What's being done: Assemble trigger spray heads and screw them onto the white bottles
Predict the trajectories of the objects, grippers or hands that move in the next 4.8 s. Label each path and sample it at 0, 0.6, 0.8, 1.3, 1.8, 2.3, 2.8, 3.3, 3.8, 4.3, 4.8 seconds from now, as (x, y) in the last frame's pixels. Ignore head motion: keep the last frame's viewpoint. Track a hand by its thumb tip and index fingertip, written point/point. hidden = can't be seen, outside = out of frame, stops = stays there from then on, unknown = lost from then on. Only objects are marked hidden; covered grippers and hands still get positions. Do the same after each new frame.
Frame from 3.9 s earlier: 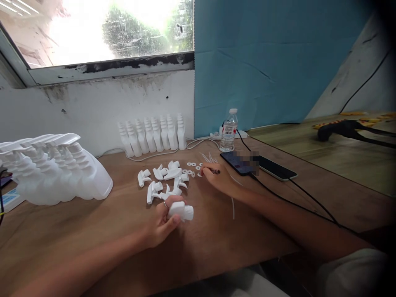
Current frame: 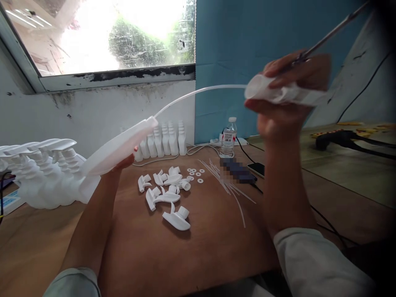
thin metal screwdriver: (327, 37) (316, 28) (299, 34) (258, 60) (182, 113) (188, 123) (187, 117) (208, 142) (203, 118) (188, 134) (186, 139)
white trigger spray head: (282, 92) (289, 81) (277, 82) (247, 91) (185, 132) (171, 118) (163, 122) (162, 133) (162, 143) (166, 145) (167, 146)
thin plastic dip tube: (197, 91) (225, 86) (218, 94) (197, 111) (199, 172) (210, 156) (212, 160) (222, 170) hidden hidden hidden
right hand: (248, 105)/(270, 90) (260, 92)/(276, 78) (251, 99)/(266, 83) (227, 109)/(244, 100) (178, 145)/(180, 132) (180, 126)/(187, 138) (175, 126)/(194, 138) (200, 145)/(206, 144) (197, 124)/(195, 126) (184, 137)/(180, 136) (185, 142)/(179, 144)

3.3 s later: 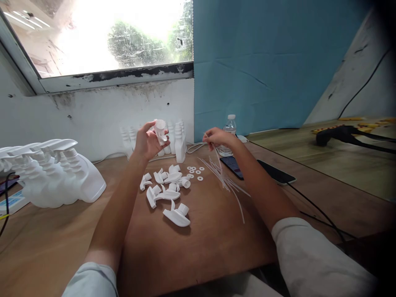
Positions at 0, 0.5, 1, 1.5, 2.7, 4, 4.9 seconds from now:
thin metal screwdriver: (207, 140) (200, 116) (186, 132) (184, 137) (181, 133) (186, 131) (195, 126)
white trigger spray head: (161, 132) (161, 141) (165, 144) (166, 144) (160, 140) (160, 136) (163, 148)
small white washer: hidden hidden hidden hidden (159, 136) (159, 133) (178, 117)
left hand: (159, 120)/(161, 128) (165, 134)/(163, 137) (169, 136)/(168, 138) (170, 135)/(168, 138) (163, 133)/(162, 136) (165, 129)/(161, 134) (171, 147)/(166, 147)
right hand: (199, 143)/(205, 142) (194, 122)/(193, 124) (183, 136)/(178, 135) (183, 140)/(178, 142) (174, 132)/(171, 134) (181, 130)/(177, 133) (193, 125)/(188, 129)

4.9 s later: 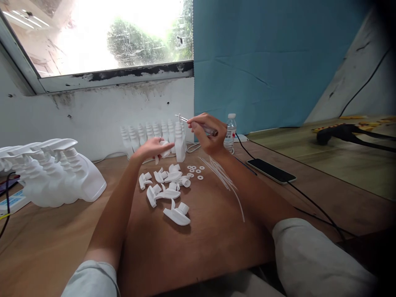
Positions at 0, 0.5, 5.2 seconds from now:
thin metal screwdriver: (196, 125) (206, 125) (202, 135)
white trigger spray head: (163, 148) (152, 175) hidden
small white washer: (179, 116) (195, 177) hidden
left hand: (171, 146)/(167, 146) (164, 176)/(160, 170) (152, 140)/(146, 126)
right hand: (193, 124)/(189, 128) (201, 123)/(208, 131) (175, 155)/(175, 137)

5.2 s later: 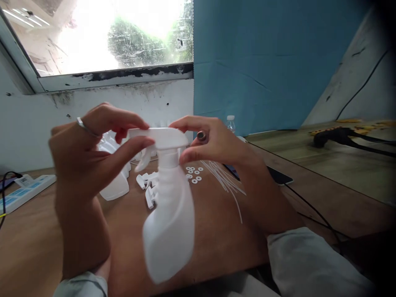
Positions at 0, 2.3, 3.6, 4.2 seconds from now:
thin metal screwdriver: (200, 137) (287, 93) (188, 131) (210, 138)
white plastic bottle: (169, 219) (169, 146) (168, 151) (168, 151)
white trigger spray head: (160, 142) (290, 53) (171, 130) (150, 123)
thin plastic dip tube: hidden (240, 112) (203, 170) (218, 167)
left hand: (151, 142)/(146, 128) (173, 153)/(167, 146) (180, 132)/(176, 124) (149, 110)/(143, 111)
right hand: (174, 156)/(174, 138) (282, 67)/(262, 60) (172, 138)/(193, 140) (199, 142)/(209, 149)

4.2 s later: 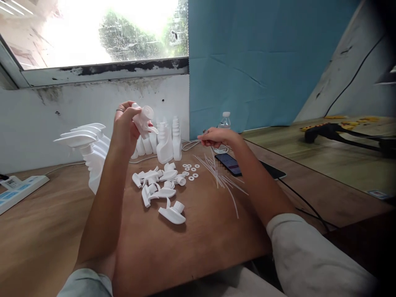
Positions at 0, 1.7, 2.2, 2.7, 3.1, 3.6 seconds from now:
thin metal screwdriver: (205, 134) (181, 132) (173, 141) (175, 138) (199, 142) (246, 179)
white trigger spray head: (144, 120) (156, 141) (155, 141) (154, 142) (153, 142) (145, 208)
small white washer: hidden (154, 138) (177, 155) (201, 175) (224, 192) (224, 192)
left hand: (142, 106)/(136, 107) (164, 126)/(153, 131) unknown
right hand: (195, 139)/(205, 146) (170, 122)/(175, 133) (160, 132)/(168, 144) (169, 129)/(173, 141) (195, 132)/(193, 144) (230, 177)/(238, 191)

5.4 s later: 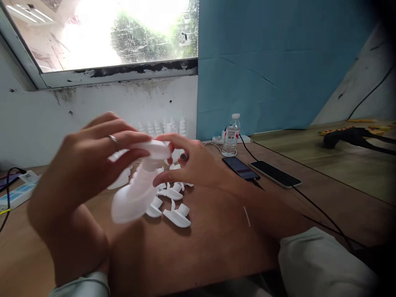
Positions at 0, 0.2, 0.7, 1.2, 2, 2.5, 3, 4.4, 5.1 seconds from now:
thin metal screwdriver: (183, 158) (210, 137) (248, 147) (314, 96) (260, 103) (204, 130) (201, 132) hidden (198, 135)
white plastic bottle: (135, 194) (153, 180) (135, 186) (150, 151) (157, 147) (159, 154) stops
white trigger spray head: (153, 151) (183, 125) (230, 164) (322, 62) (259, 58) (175, 131) (176, 130) (166, 142) (167, 146)
thin plastic dip tube: hidden hidden hidden (239, 106) (238, 126) (214, 163) (215, 163) (217, 183) (217, 183)
left hand: (146, 153)/(151, 143) (175, 153)/(169, 123) unknown
right hand: (154, 178)/(159, 152) (171, 146)/(181, 137) (219, 163)/(205, 160) (295, 85)/(300, 85) (260, 76)/(246, 81) (182, 129)/(197, 143) (175, 137)/(204, 141) unknown

